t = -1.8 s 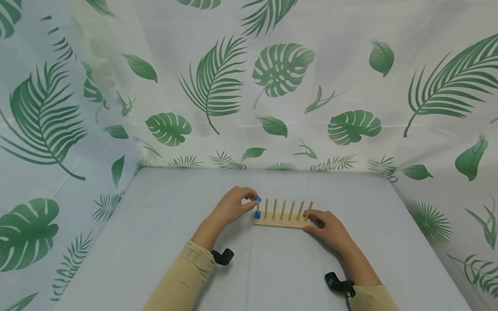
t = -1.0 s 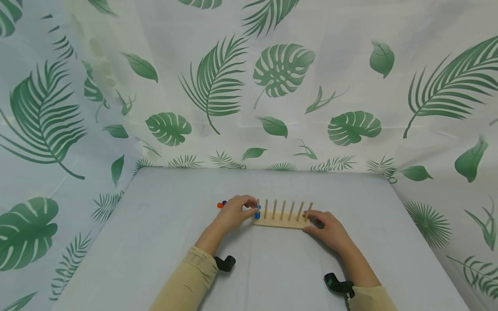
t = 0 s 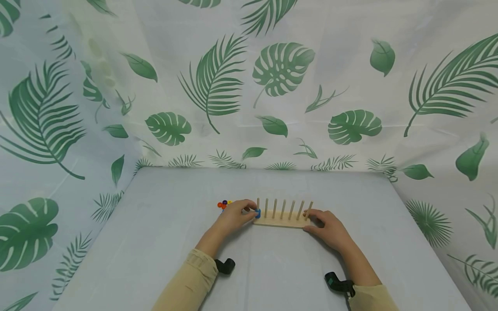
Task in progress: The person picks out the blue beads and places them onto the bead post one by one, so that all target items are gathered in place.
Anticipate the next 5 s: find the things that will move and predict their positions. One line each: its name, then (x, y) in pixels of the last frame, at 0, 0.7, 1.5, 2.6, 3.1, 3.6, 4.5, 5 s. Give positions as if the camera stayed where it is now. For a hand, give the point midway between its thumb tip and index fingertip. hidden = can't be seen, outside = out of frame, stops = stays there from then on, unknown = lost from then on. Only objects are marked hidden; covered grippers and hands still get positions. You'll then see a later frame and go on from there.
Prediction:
left hand: (266, 210) (237, 206) (230, 215) (231, 216) (231, 216) (231, 216) (229, 214) (234, 209)

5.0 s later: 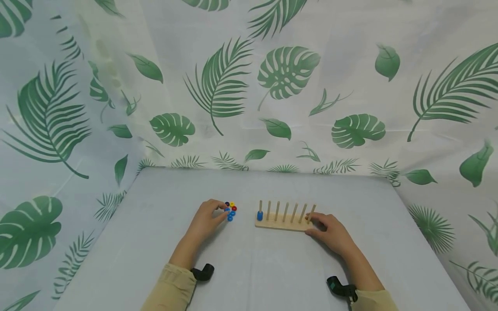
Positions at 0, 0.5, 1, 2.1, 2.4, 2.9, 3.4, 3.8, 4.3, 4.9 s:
blue bead: (227, 211) (238, 202) (251, 199) (261, 202) (261, 206) (261, 210) stops
left hand: (236, 210) (248, 203) (261, 199) (270, 203) (270, 206) (269, 210) (269, 212) (269, 210) (252, 207) (236, 213)

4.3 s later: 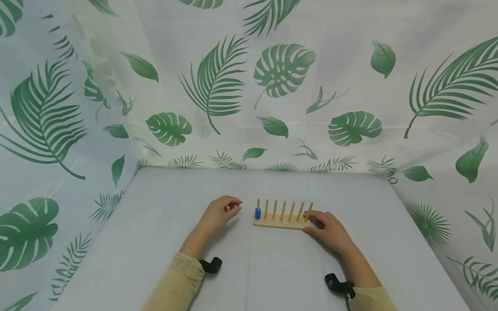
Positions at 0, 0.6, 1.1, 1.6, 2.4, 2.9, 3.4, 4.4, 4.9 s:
blue bead: (228, 218) (228, 218) (228, 218) (228, 217) (228, 221) (228, 221) (226, 215) (235, 199) (247, 197)
left hand: (249, 205) (234, 212) (235, 216) (236, 218) (238, 220) (238, 221) (236, 216) (245, 200) (257, 197)

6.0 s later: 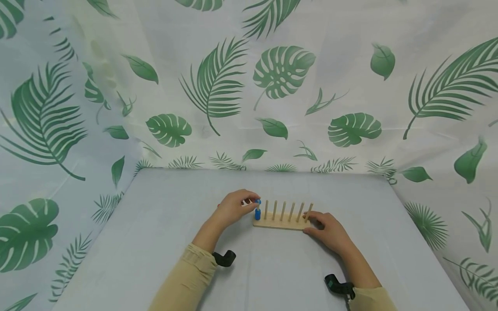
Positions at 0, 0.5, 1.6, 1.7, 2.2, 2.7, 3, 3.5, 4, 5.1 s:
left hand: (268, 202) (268, 206) (257, 207) (253, 207) (237, 213) (233, 214) (233, 215) stops

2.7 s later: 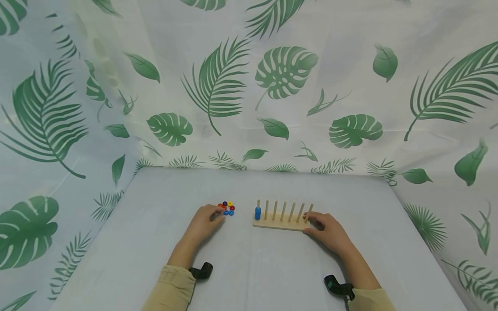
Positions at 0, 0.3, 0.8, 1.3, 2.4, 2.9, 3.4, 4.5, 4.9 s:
blue bead: (226, 213) (226, 213) (225, 215) (223, 218) (223, 219) (223, 215) (236, 203) (258, 198) (258, 203)
left hand: (233, 214) (234, 215) (234, 216) (234, 217) (234, 218) (234, 215) (247, 203) (268, 200) (269, 203)

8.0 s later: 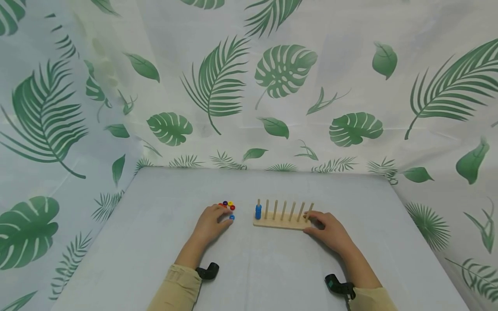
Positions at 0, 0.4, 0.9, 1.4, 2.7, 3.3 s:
blue bead: (232, 218) (232, 219) (232, 218) (237, 211) (259, 201) (259, 205)
left hand: (241, 216) (241, 218) (241, 218) (247, 211) (268, 202) (268, 205)

